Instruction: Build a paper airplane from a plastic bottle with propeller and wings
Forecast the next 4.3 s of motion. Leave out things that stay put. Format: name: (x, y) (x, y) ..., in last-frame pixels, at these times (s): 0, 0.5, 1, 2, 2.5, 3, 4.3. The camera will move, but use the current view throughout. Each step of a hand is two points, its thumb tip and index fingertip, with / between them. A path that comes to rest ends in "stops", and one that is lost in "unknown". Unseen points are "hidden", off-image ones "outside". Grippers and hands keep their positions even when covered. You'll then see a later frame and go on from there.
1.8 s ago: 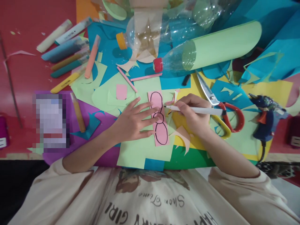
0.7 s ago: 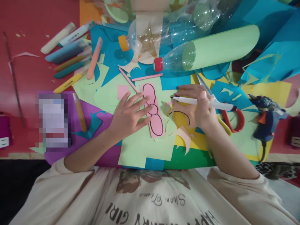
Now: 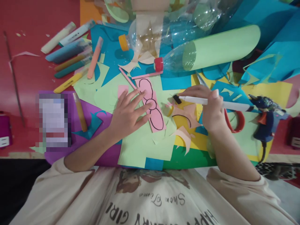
pink paper strip with propeller drawing: (151, 104) (151, 104) (151, 104) (151, 104) (151, 104) (151, 104) (133, 103)
white marker pen: (211, 103) (208, 106) (186, 119) (191, 113) (179, 115) (180, 116) (124, 83)
black marker cap: (177, 99) (178, 95) (152, 101) (151, 113) (153, 115) (152, 114) (106, 70)
left hand: (149, 116)/(154, 106) (149, 115)/(153, 110) (156, 112)/(154, 104) (153, 117)/(155, 112) (155, 118)/(157, 114) (157, 117)/(159, 115) (161, 111)/(155, 120)
right hand: (214, 90)/(178, 101) (209, 95)/(177, 98) (194, 105)/(149, 111) (177, 111)/(176, 112) (167, 118)/(168, 116) (166, 120)/(167, 116) (189, 116)/(179, 107)

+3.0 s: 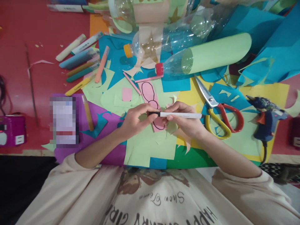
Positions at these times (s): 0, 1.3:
pink paper strip with propeller drawing: (153, 105) (136, 104)
white marker pen: (180, 115) (128, 86)
black marker cap: (154, 114) (113, 75)
left hand: (158, 117)/(160, 115) (162, 111)/(156, 119)
right hand: (167, 119)/(167, 115) (189, 116)/(179, 107)

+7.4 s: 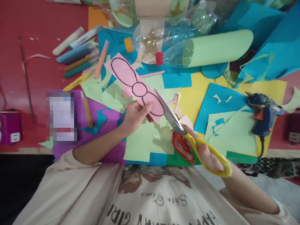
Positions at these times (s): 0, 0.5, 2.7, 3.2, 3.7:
pink paper strip with propeller drawing: (139, 89) (140, 89) (148, 98) stops
scissors with red and yellow handles: (182, 131) hidden hidden (188, 133) hidden
left hand: (154, 105)/(151, 118) (154, 104)/(150, 117) (161, 109)/(148, 119) (160, 110)/(149, 119) (156, 108)/(151, 117)

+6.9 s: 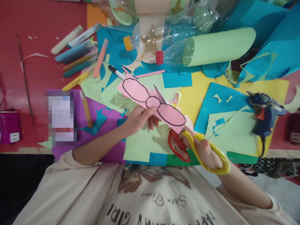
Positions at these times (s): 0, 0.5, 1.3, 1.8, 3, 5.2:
pink paper strip with propeller drawing: (153, 103) (153, 103) (152, 102) (153, 100) (153, 103) (154, 109)
left hand: (163, 107)/(158, 125) (163, 108)/(157, 125) (159, 107)/(155, 125) (158, 106)/(155, 124) (155, 102)/(144, 115) (153, 106)/(137, 115)

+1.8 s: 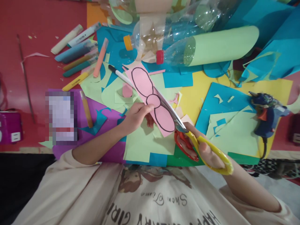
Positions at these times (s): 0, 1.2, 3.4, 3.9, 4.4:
pink paper strip with propeller drawing: (153, 101) (153, 103) (154, 110) stops
left hand: (159, 107)/(155, 124) (155, 102)/(144, 115) (153, 106)/(137, 115) (153, 105)/(137, 114) (153, 103)/(138, 114)

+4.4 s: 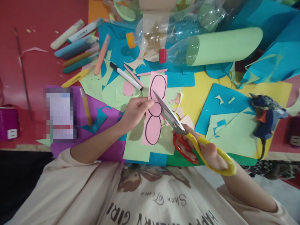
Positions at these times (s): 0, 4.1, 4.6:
pink paper strip with propeller drawing: (155, 109) (163, 117) (162, 117)
left hand: (154, 102)/(139, 113) (157, 103)/(151, 117) (158, 103)/(148, 117)

